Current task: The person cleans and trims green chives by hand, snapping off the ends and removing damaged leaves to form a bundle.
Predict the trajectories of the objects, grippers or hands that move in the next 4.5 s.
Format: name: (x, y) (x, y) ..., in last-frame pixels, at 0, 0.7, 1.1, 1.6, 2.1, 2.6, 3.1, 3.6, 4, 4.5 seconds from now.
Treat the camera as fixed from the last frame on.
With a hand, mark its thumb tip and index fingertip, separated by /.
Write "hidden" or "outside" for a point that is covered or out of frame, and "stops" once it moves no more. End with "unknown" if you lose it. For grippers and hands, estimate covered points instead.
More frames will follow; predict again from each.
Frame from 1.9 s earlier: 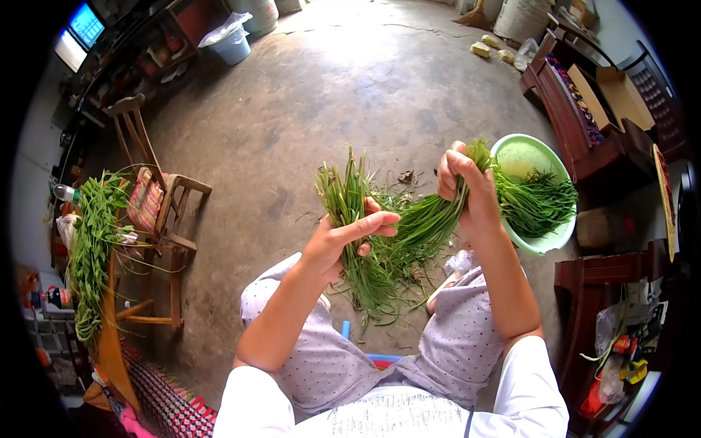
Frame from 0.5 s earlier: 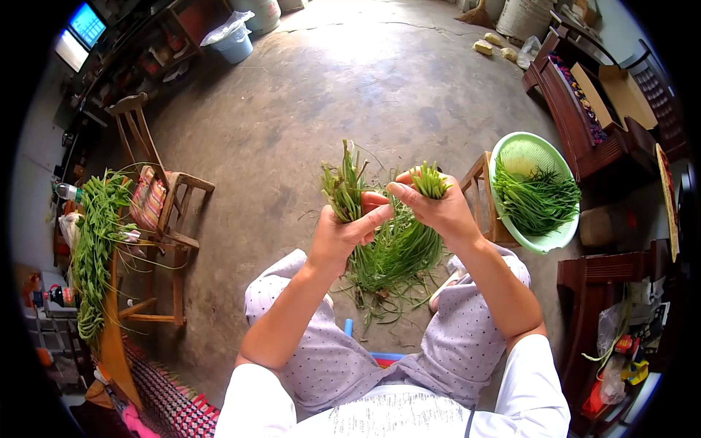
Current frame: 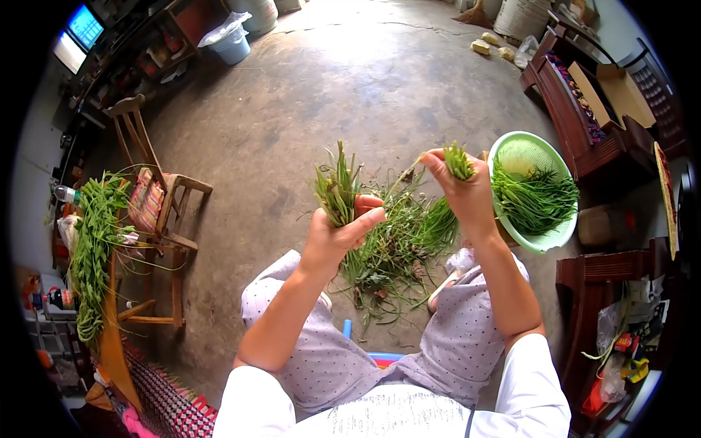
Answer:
bunch of untrimmed chives with ragged ends: (344, 214) (350, 227) (352, 229) (348, 228) (344, 226) (356, 230) (366, 234) (320, 235) (322, 228) (341, 214)
neat bundle of trimmed green chives: (452, 197) (424, 213) (431, 210) (436, 207) (442, 203) (426, 216) (431, 214) (473, 179) (443, 205) (424, 216)
left hand: (379, 212)/(377, 207) (376, 211)/(379, 211) (373, 211)/(377, 217) (369, 217)/(373, 218) (368, 218)/(374, 217) (385, 223)/(385, 219) (390, 219)/(400, 220) (333, 206)/(339, 208) (333, 194)/(324, 198) (376, 211)/(359, 210)
right hand: (421, 162)/(423, 165) (393, 201)/(392, 200) (405, 190)/(404, 187) (400, 196)/(402, 193) (408, 185)/(415, 192) (401, 185)/(410, 200) (402, 178)/(402, 179) (501, 124)/(498, 124) (435, 151)/(434, 156) (394, 187)/(393, 190)

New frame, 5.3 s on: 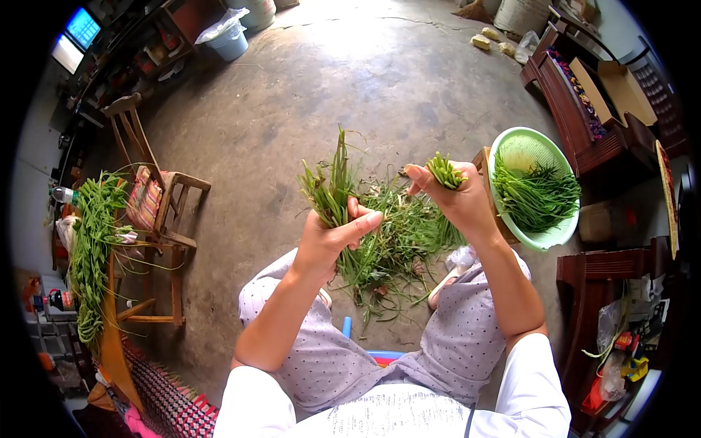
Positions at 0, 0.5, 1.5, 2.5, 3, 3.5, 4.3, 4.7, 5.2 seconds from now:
bunch of untrimmed chives with ragged ends: (341, 217) (343, 217) (350, 225) (361, 234) (354, 227) (346, 221) (347, 224) (348, 224) (354, 225)
neat bundle of trimmed green chives: (444, 200) (423, 216) (438, 206) (432, 213) (432, 215) (441, 204) (440, 205) (420, 221) (415, 222)
left hand: (375, 217)/(357, 219) (379, 216)/(364, 222) (378, 221)/(360, 214) (381, 227)/(372, 225) (384, 214)/(374, 218) (382, 220)/(363, 212) (375, 214)/(360, 208) (377, 218)/(367, 205) (376, 238)/(378, 193)
right hand: (411, 178)/(413, 181) (391, 192)/(396, 192) (413, 175)/(415, 188) (407, 180)/(409, 193) (396, 202)/(402, 201) (410, 175)/(423, 198) (424, 161)/(425, 185) (394, 201)/(385, 193) (381, 215)/(390, 213)

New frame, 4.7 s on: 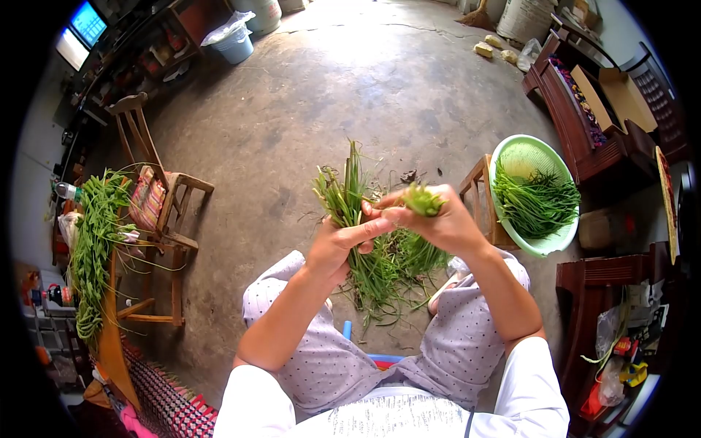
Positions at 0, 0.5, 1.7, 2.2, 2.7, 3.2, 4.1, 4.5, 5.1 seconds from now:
neat bundle of trimmed green chives: (423, 224) (418, 226) (432, 229) (443, 211) (459, 198) (423, 224) (452, 205) (446, 208) (443, 209)
left hand: (381, 222)/(371, 209) (380, 241)/(382, 198) (389, 218)/(387, 209) (384, 221)/(383, 209) (372, 218)/(378, 207) (385, 220)/(386, 212) (375, 212)/(383, 219) (379, 213)/(388, 218) (388, 246)/(394, 236)
right hand: (398, 205)/(389, 198) (386, 219)/(393, 217) (406, 188)/(402, 192) (409, 186)/(413, 191) (441, 154)/(437, 155) (398, 197)/(396, 198) (426, 172)/(426, 172) (415, 184)/(417, 181) (428, 166)/(436, 179)

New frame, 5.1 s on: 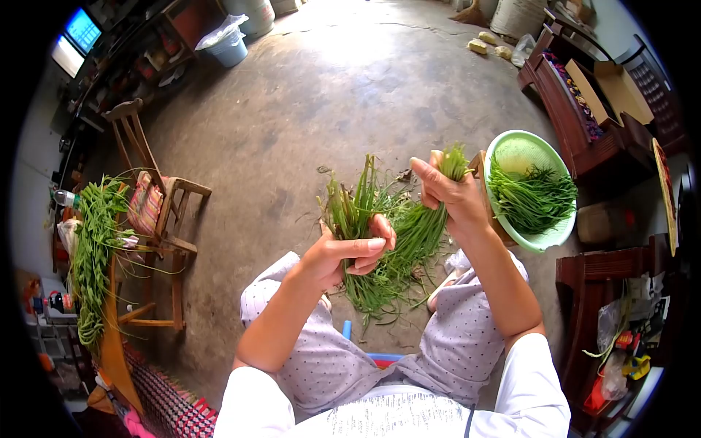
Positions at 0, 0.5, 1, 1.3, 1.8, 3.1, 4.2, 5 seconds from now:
bunch of untrimmed chives with ragged ends: (355, 235) (355, 244) (358, 241) (353, 239) (335, 232) (354, 230) (355, 233) (348, 250)
neat bundle of trimmed green chives: (435, 206) (456, 191) (433, 213) (460, 188) (438, 207) (424, 216) (418, 226) (478, 178)
left hand: (380, 244)/(386, 234) (370, 255)/(382, 249) (385, 250)/(397, 245) (375, 233)/(387, 231) (350, 204)/(357, 189) (374, 212)/(382, 218) (381, 221)/(390, 217) (371, 251)/(374, 254)
right hand: (419, 163)/(428, 177) (460, 133)/(458, 138) (405, 182)/(401, 178) (466, 134)/(462, 134) (416, 164)/(414, 166) (393, 198)/(390, 198) (393, 196)/(393, 204) (502, 126)/(504, 125)

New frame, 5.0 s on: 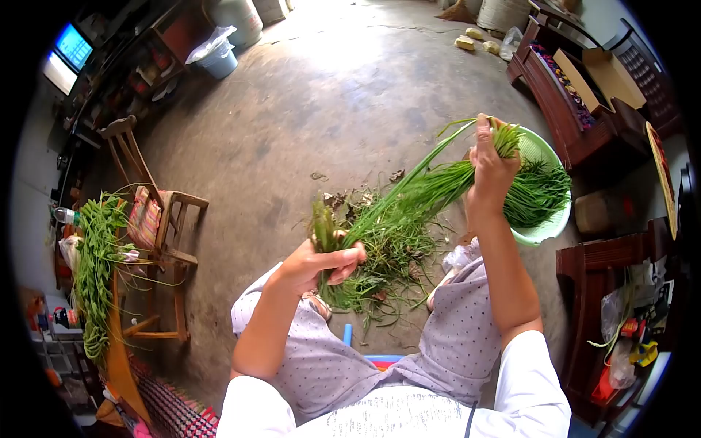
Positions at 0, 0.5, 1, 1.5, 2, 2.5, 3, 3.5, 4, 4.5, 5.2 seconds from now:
bunch of untrimmed chives with ragged ends: (332, 254) (304, 242) (329, 226) (326, 234) (330, 234) (332, 239) (333, 239) (330, 239) (331, 239) (336, 239) (336, 246)
neat bundle of trimmed green chives: (460, 175) (430, 201) (404, 220) (426, 204) (399, 225) (414, 209) (418, 209) (419, 211) (410, 215) (410, 210) (447, 175)
left hand: (354, 254)/(359, 257) (319, 211)/(322, 202) (362, 212)/(362, 208) (356, 219)/(356, 208) (358, 219)/(361, 220) (353, 218)/(363, 224) (349, 217)/(362, 224) (348, 213)/(362, 218) (352, 213)/(364, 214) (368, 229)/(375, 225) (365, 243)/(379, 233)
right hand: (481, 121)/(484, 120) (423, 144)/(428, 156) (368, 198)/(379, 207) (392, 180)/(396, 169) (369, 206)/(370, 204) (383, 186)/(386, 184) (389, 181)/(392, 186) (390, 182)/(386, 169) (385, 192)/(373, 179) (382, 181)/(386, 189) (427, 141)/(425, 133)

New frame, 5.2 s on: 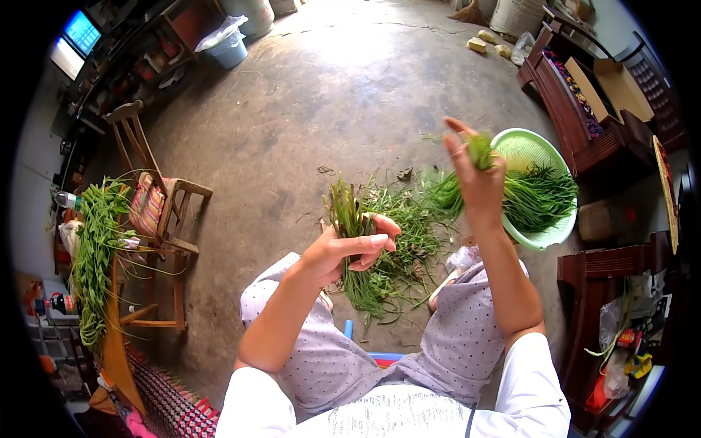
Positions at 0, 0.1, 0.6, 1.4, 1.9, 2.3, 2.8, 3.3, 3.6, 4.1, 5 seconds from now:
bunch of untrimmed chives with ragged ends: (352, 241) (354, 241) (341, 237) (334, 222) (332, 221) (340, 222) (344, 231) stops
neat bundle of trimmed green chives: (464, 175) (442, 195) (447, 196) (414, 218) (434, 206) (422, 216) (418, 210) (414, 214) (419, 212) (414, 216) (429, 205)
left hand: (381, 239)/(395, 229) (385, 239)/(396, 230) (362, 210)/(377, 214) (367, 209)/(367, 206) (366, 207)/(367, 205) (375, 213)/(374, 204) (370, 209)/(377, 211) (370, 207)/(375, 210) (371, 208)/(374, 212) (372, 207)/(376, 213) (372, 207)/(380, 208)
right hand: (447, 140)/(445, 132) (405, 181)/(400, 174) (428, 156)/(426, 157) (384, 191)/(383, 194) (402, 177)/(404, 178) (390, 191)/(388, 192) (389, 192)/(390, 195) (386, 198)/(388, 196) (390, 193)/(393, 191) (389, 196)/(389, 192) (403, 181)/(402, 179)

